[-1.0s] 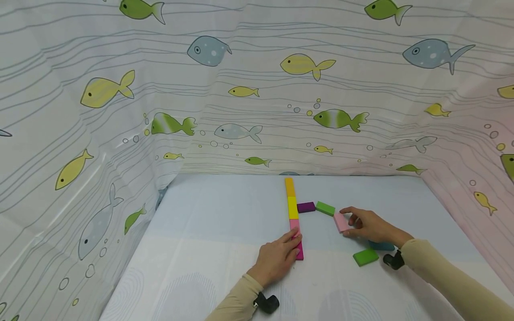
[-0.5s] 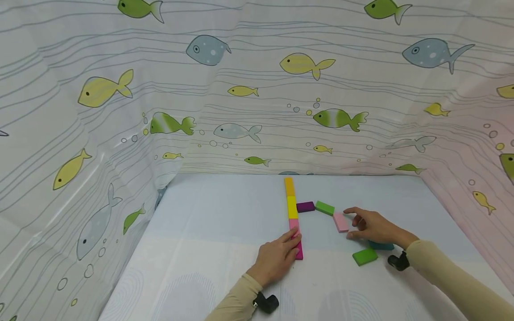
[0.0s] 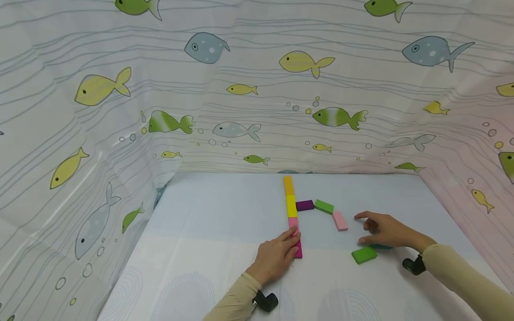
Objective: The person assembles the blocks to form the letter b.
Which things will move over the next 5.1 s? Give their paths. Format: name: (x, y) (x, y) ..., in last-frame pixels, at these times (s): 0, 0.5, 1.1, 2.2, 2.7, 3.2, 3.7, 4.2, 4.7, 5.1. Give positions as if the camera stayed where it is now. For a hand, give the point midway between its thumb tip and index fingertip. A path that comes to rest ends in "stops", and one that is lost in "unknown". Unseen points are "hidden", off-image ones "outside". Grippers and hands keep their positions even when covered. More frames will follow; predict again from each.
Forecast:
green block: (364, 255) (364, 255) (364, 255) (345, 250) (331, 247) (319, 243) (315, 243) stops
right hand: (353, 232) (365, 248) (367, 254) (347, 250) (335, 246) (323, 242) (318, 241) (316, 242) stops

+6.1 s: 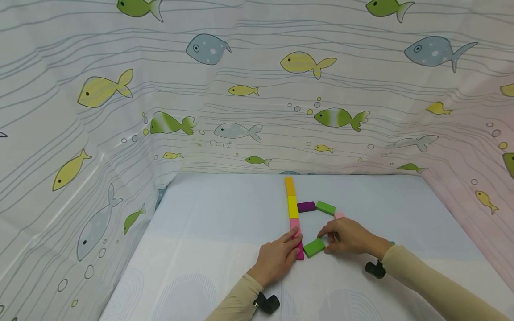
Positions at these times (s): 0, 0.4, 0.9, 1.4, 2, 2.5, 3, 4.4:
teal block: hidden (385, 249) (385, 249) (385, 246) (382, 243) (372, 242) (358, 244) (336, 239)
right hand: (318, 246) (343, 235) (379, 240) (386, 251) (383, 251) (371, 249) (356, 251) (334, 247)

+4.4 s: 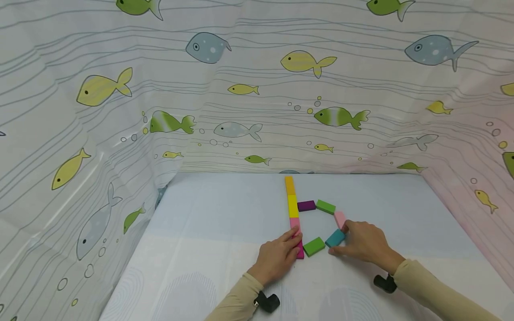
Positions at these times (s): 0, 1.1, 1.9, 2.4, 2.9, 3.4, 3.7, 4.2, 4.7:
right hand: (334, 246) (332, 245) (321, 242) (316, 247) (317, 246) (340, 220) (345, 222) (340, 222) (339, 222)

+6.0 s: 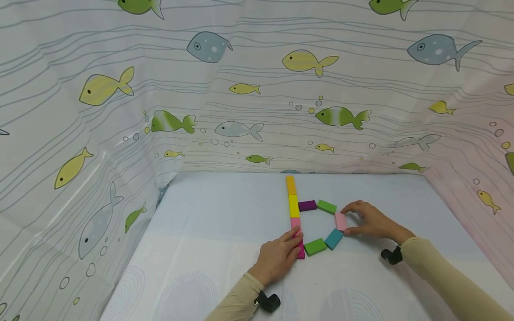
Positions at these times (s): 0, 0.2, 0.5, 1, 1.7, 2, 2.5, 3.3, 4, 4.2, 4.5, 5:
right hand: (338, 224) (337, 221) (330, 205) (308, 206) (306, 206) (306, 207) (306, 205) (323, 209) (323, 209) (327, 206) (337, 212) (341, 220)

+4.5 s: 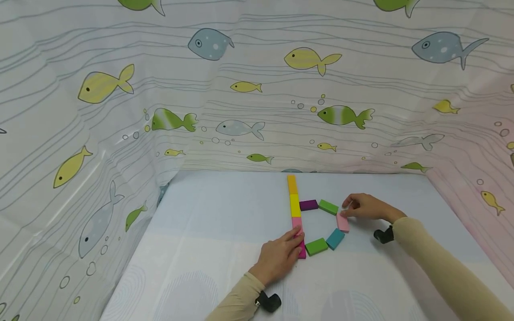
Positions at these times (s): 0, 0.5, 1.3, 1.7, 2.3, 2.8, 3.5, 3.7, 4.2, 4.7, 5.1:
right hand: (338, 212) (342, 220) (341, 219) (339, 226) (334, 239) (334, 238) (327, 235) (320, 244) (316, 249) stops

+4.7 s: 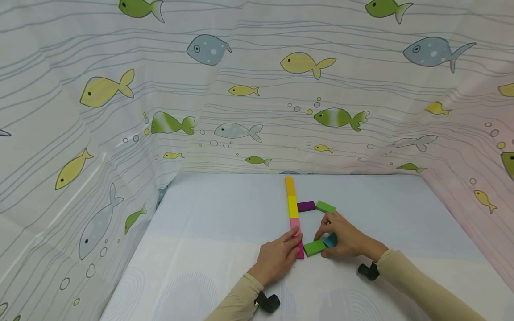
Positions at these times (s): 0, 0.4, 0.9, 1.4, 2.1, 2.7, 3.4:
right hand: (314, 250) (314, 250) (313, 252) (317, 251) (331, 224) (332, 226) (338, 220)

